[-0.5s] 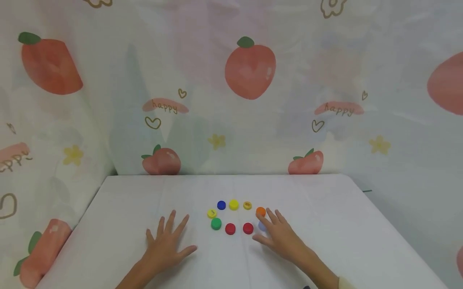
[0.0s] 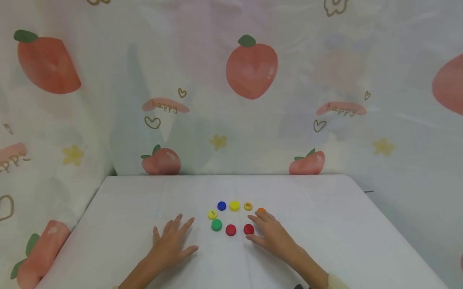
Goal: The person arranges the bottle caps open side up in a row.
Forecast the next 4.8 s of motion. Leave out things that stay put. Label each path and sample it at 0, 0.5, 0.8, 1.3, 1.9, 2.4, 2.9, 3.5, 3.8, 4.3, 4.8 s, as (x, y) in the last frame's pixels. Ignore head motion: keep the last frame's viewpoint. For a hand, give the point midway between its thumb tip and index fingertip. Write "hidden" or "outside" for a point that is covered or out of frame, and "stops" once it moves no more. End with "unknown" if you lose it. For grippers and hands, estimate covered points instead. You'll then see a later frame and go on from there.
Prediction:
red bottle cap: (231, 230) (231, 230) (231, 230) (231, 230) (231, 230) (231, 230) (231, 230) (232, 230) (231, 229) (224, 224) (218, 222)
left hand: (205, 231) (213, 229) (218, 227) (227, 226) (233, 230) (234, 231) (235, 232) (237, 229) (236, 228) (230, 224) (226, 222)
right hand: (256, 226) (251, 226) (249, 226) (247, 225) (244, 229) (242, 230) (241, 231) (240, 230) (239, 229) (233, 226) (226, 223)

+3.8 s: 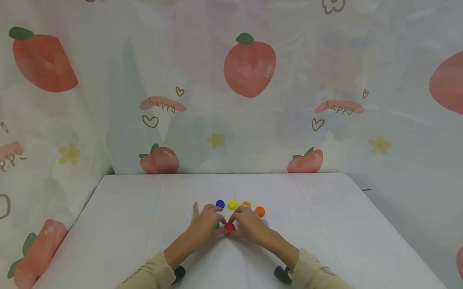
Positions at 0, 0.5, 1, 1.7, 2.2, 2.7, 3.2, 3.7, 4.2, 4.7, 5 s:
red bottle cap: (229, 228) (222, 223) (217, 221) (209, 220) (203, 229) (189, 238) (184, 249) (185, 257) stops
left hand: (235, 227) (229, 223) (225, 221) (219, 220) (210, 227) (199, 237) (193, 249) (194, 257) stops
right hand: (237, 228) (231, 225) (224, 222) (222, 222) (216, 225) (201, 238) (196, 248) (196, 255) (198, 258) stops

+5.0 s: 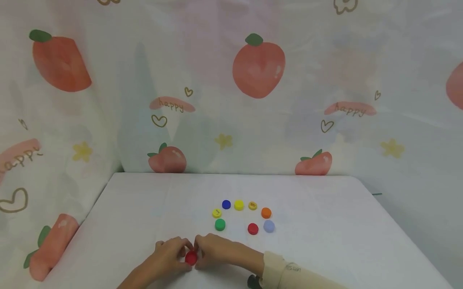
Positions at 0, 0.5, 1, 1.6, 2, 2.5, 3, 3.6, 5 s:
green bottle cap: (220, 225) (220, 225) (220, 225) (220, 225) (220, 225) (220, 224) (219, 222) (214, 223) (211, 222)
left hand: (201, 257) (204, 247) (213, 227) (223, 222) (225, 223) (226, 227) (226, 223) (224, 222) (218, 225)
right hand: (205, 258) (217, 244) (228, 226) (231, 223) (230, 225) (228, 226) (228, 225) (222, 225) (217, 222)

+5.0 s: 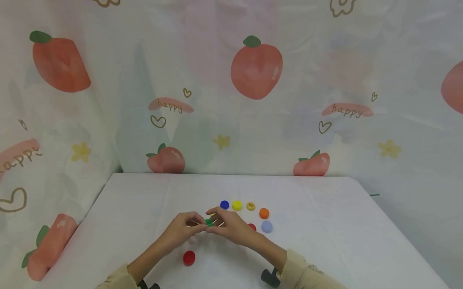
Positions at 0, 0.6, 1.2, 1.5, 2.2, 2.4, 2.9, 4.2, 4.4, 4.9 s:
green bottle cap: (208, 222) (205, 237) (206, 250) (205, 253) stops
left hand: (215, 225) (213, 235) (215, 246) (212, 249) (213, 247) (212, 241) (206, 225) (219, 213) stops
right hand: (215, 222) (213, 237) (216, 249) (215, 251) (215, 251) (217, 247) (226, 230) (225, 215) stops

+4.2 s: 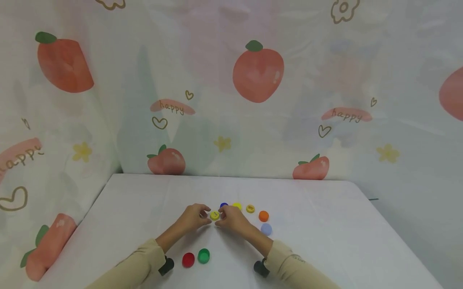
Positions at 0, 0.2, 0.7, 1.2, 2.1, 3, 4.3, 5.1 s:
yellow bottle cap with dark mark: (214, 215) (215, 215) (214, 215) (215, 215) (216, 218) (214, 221) (221, 226) (221, 228)
left hand: (219, 215) (219, 214) (219, 216) (220, 217) (221, 218) (221, 219) (228, 223) (227, 226)
right hand: (225, 217) (225, 217) (225, 217) (226, 217) (225, 220) (222, 222) (232, 227) (230, 228)

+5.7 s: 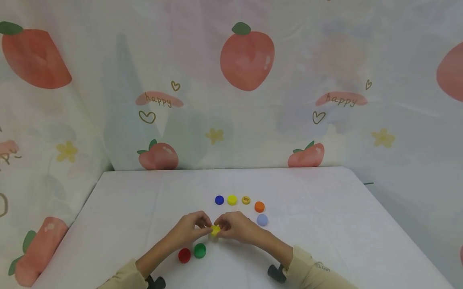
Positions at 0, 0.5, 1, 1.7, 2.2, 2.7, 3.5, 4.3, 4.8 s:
yellow bottle cap with dark mark: (216, 230) (215, 241) (215, 247) stops
left hand: (221, 226) (220, 237) (221, 240) (220, 234) (220, 220) (222, 214) (221, 203) (221, 199) (225, 200)
right hand: (224, 230) (224, 241) (224, 246) (225, 241) (235, 218) (240, 206) (237, 199) (234, 197) (232, 198)

